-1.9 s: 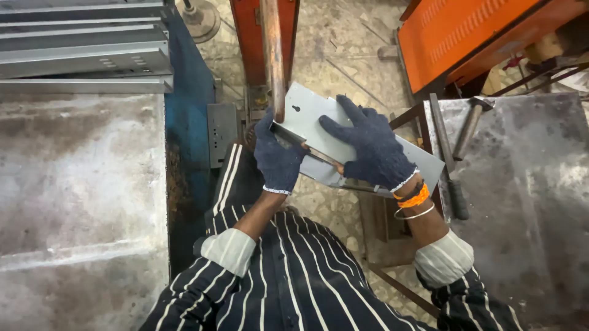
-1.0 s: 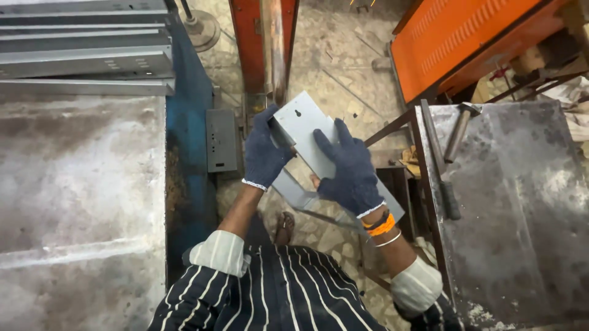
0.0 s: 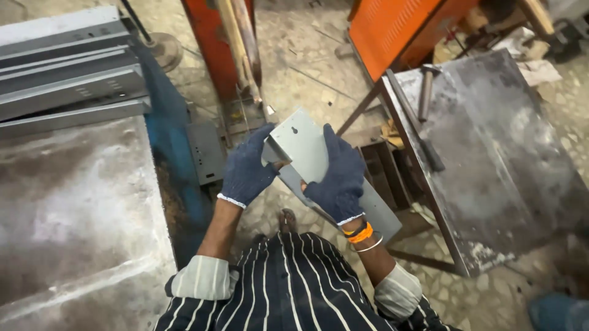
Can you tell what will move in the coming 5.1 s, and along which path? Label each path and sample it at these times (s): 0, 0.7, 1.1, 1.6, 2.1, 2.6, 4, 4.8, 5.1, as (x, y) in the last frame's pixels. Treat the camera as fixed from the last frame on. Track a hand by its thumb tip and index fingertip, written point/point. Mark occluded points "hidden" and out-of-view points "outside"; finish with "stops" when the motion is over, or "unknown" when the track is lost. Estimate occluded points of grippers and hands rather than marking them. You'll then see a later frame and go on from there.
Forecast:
gray rectangular sheet-metal frame: (327, 179) (388, 202) (393, 191) (334, 167) (334, 187) (335, 180) (329, 197) (260, 202) (246, 181)
small flat metal strip: hidden (309, 144) (335, 122) (364, 140) (394, 159) (424, 177) (359, 147) (238, 142) (230, 121)
left hand: (284, 163)/(272, 125) (304, 155)/(303, 157) (328, 133)/(330, 137) (389, 177)/(395, 163) (360, 185)/(366, 173) (406, 194)/(406, 183) (351, 151)/(350, 162) (226, 150)/(236, 155) (220, 132)/(232, 144)
right hand: (303, 182)/(330, 126) (404, 228)/(475, 164) (454, 227)/(512, 166) (394, 208)/(401, 182) (379, 212)/(387, 205) (364, 204)/(367, 206) (380, 206)/(383, 184) (288, 193)/(298, 133) (272, 171)/(286, 111)

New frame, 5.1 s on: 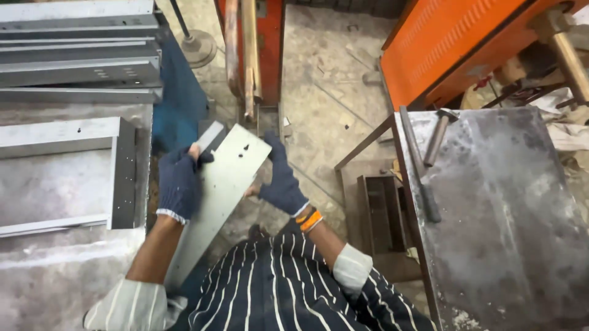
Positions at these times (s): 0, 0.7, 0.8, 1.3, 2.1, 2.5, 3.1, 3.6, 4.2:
gray rectangular sheet-metal frame: (212, 202) (204, 164) (206, 166) (199, 167) (205, 162) (204, 164) (203, 157) stops
small flat metal strip: (208, 138) (198, 91) (197, 93) (202, 129) (267, 110) (255, 101) hidden hidden hidden
left hand: (194, 147)/(207, 161) (186, 99)/(197, 112) (187, 103)/(199, 116) (186, 131)/(197, 137) (205, 117)/(204, 103) (205, 118)/(202, 103) (205, 112)/(203, 96) stops
right hand: (242, 196)/(270, 137) (237, 142)/(254, 91) (237, 144)/(254, 92) (235, 149)/(258, 124) (271, 113)/(269, 105) (259, 105)/(255, 90) (252, 89)/(243, 83) (238, 131)/(250, 87) (232, 133)/(248, 95)

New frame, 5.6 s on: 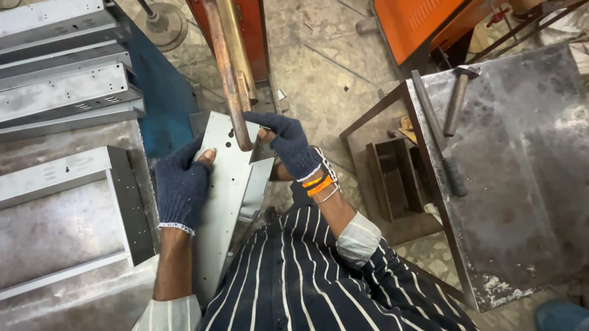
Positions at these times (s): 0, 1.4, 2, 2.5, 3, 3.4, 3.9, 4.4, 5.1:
gray rectangular sheet-metal frame: (221, 202) (219, 205) (225, 194) (219, 186) (204, 195) (188, 195) (203, 193) (246, 251) (386, 297)
left hand: (211, 152)/(204, 136) (211, 155)/(207, 141) (217, 142)/(216, 131) (217, 126)/(216, 115) (214, 132)/(210, 124) (211, 135)/(207, 129) (207, 135)/(208, 142) (258, 185)/(253, 203) (480, 304)/(464, 295)
right hand: (260, 132)/(248, 118) (239, 165)/(254, 119) (251, 155)/(262, 109) (287, 165)/(272, 113) (282, 167)/(273, 123) (274, 185)/(268, 138) (278, 171)/(273, 136) (335, 194)/(334, 188) (466, 327)/(466, 306)

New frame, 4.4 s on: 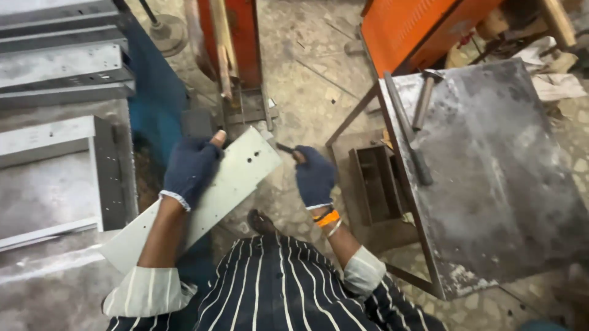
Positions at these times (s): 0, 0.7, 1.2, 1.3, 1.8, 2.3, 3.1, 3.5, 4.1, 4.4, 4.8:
gray rectangular sheet-metal frame: (204, 198) (336, 261) (411, 245) (423, 235) (493, 202) (529, 163) (557, 140) (567, 134) (571, 125) (558, 128) (558, 128)
small flat metal strip: (286, 149) hidden hidden hidden hidden (415, 127) (437, 137) (434, 136) (434, 113) (421, 110) (361, 117)
left hand: (220, 134)/(216, 155) (423, 261)/(412, 257) (434, 140)/(426, 149) (425, 126)/(419, 130) (399, 87)/(396, 91) (424, 128)/(420, 134) (447, 139)/(441, 146) (444, 138)/(439, 145) (446, 117)/(442, 122) (435, 113)/(431, 118) (373, 119)/(371, 124)
right hand: (294, 155)/(294, 150) (421, 303)/(421, 282) (459, 263)/(468, 269) (466, 246)/(473, 253) (500, 162)/(519, 180) (546, 116)/(562, 120) (573, 119)/outside (574, 116)/outside (571, 118)/outside (550, 111)/(579, 98) (420, 118)/(434, 102)

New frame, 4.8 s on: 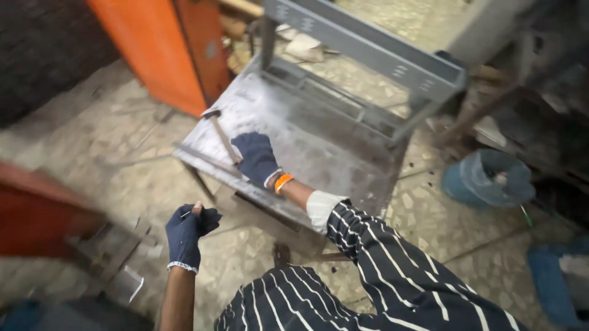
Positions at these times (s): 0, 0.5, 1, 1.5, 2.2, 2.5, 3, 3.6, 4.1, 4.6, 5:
gray rectangular sheet-metal frame: hidden outside outside outside outside outside (190, 319) outside outside outside outside
small flat metal strip: (187, 214) outside outside outside outside (190, 305) (201, 329) hidden hidden hidden hidden
left hand: (198, 204)/(203, 208) outside outside outside (183, 309)/(171, 308) (196, 295)/(182, 286) (198, 311)/(212, 307) outside outside outside outside
right hand: (237, 161)/(232, 142) (181, 276)/(183, 271) outside (201, 322)/(194, 318) (192, 291)/(193, 289) (193, 239)/(175, 257) (191, 281)/(173, 281) outside outside outside/(25, 328) outside/(26, 324)

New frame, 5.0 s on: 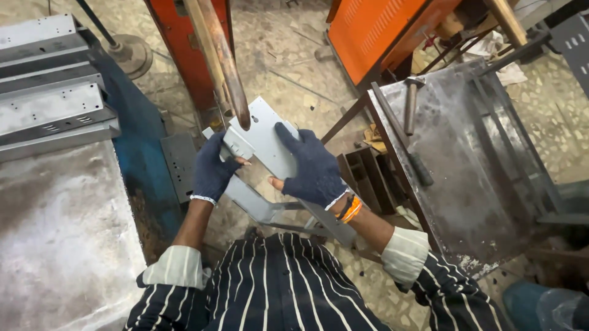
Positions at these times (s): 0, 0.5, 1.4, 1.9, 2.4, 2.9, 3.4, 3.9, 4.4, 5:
gray rectangular sheet-metal frame: (281, 173) (280, 173) (277, 171) (280, 172) (280, 173) (282, 173) (290, 173) (294, 174) (295, 174) (298, 175)
left hand: (250, 162)/(228, 135) (241, 164)/(225, 130) (221, 142)/(215, 137) (218, 133)/(215, 122) (227, 126)/(228, 119) (224, 123)/(227, 116) (265, 152)/(219, 123) (252, 140)/(220, 128) (257, 138)/(223, 129) (254, 148)/(227, 128)

